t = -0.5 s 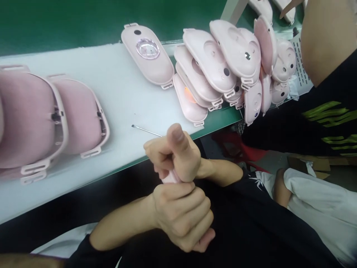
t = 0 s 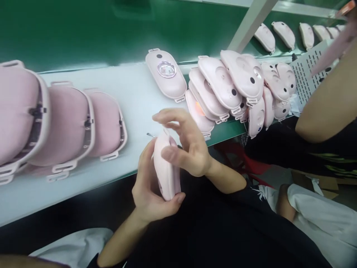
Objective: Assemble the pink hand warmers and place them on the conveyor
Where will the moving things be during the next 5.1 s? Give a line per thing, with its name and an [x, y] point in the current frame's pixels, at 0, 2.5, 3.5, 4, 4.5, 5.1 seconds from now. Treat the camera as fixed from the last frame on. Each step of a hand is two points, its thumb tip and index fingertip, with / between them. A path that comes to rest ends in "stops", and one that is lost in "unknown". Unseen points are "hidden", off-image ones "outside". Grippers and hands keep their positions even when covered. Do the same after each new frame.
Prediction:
pink hand warmer: [167, 167] [210, 93] [250, 120] [274, 77] [272, 74] [272, 74]
pink hand warmer: hidden hidden hidden hidden [139, 109] [138, 119]
screwdriver with black and yellow handle: [154, 136] [154, 136] [183, 169] [184, 172] [181, 149] [177, 120]
right hand: [171, 149]/[156, 137] [215, 109]/[209, 95] [240, 136]/[252, 128] [271, 90]/[283, 78] [178, 167]/[170, 156] [179, 138]/[175, 122]

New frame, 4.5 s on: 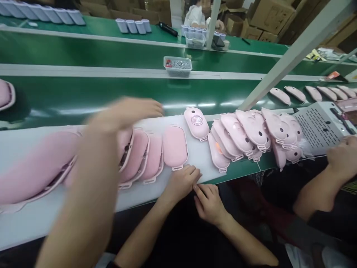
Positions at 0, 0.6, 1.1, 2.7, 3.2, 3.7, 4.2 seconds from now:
pink hand warmer: [175, 147] [175, 154] [160, 185] [173, 189] [177, 189] [179, 188] [181, 188]
screwdriver with black and yellow handle: [205, 183] [205, 159] [203, 162] stops
left hand: [198, 176]/[196, 182] [165, 171]/[173, 159] [173, 194]/[156, 167] [174, 197]/[169, 165] [178, 202]/[170, 169] [181, 203]/[170, 165] [184, 208]/[171, 165]
right hand: [197, 200]/[193, 188] [202, 172]/[200, 159] [172, 210]/[169, 181] [178, 185]/[170, 177] [183, 189]/[172, 168] [179, 192]/[171, 171] [182, 200]/[173, 173]

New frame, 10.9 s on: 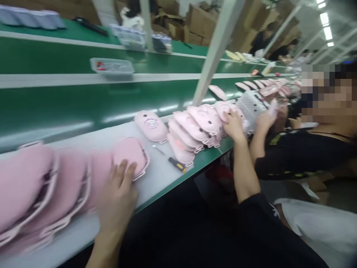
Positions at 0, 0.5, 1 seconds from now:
pink hand warmer: [230, 114] [216, 114] [216, 114]
pink hand warmer: hidden [116, 210] [135, 201]
right hand: [218, 122]/[213, 110] [141, 210]/[128, 193] [152, 188]/[131, 180]

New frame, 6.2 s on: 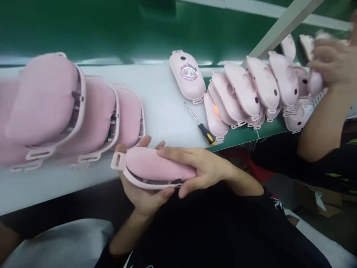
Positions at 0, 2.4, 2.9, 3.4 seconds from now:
pink hand warmer: [156, 167] [176, 170] [186, 191] [204, 202]
left hand: [172, 189]/[123, 144] [184, 187]/[164, 145] unknown
right hand: [176, 201]/[156, 155] [179, 175]/[155, 160] [157, 167]/[160, 180] [190, 157]/[184, 181]

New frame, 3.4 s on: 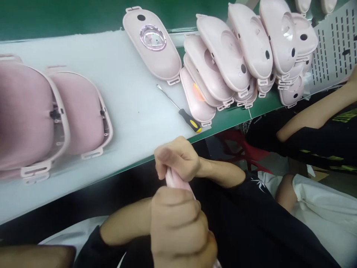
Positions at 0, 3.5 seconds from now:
left hand: [213, 236]/[205, 240] [142, 182]/[134, 166]
right hand: [155, 154]/[164, 178] [180, 194]/[149, 158]

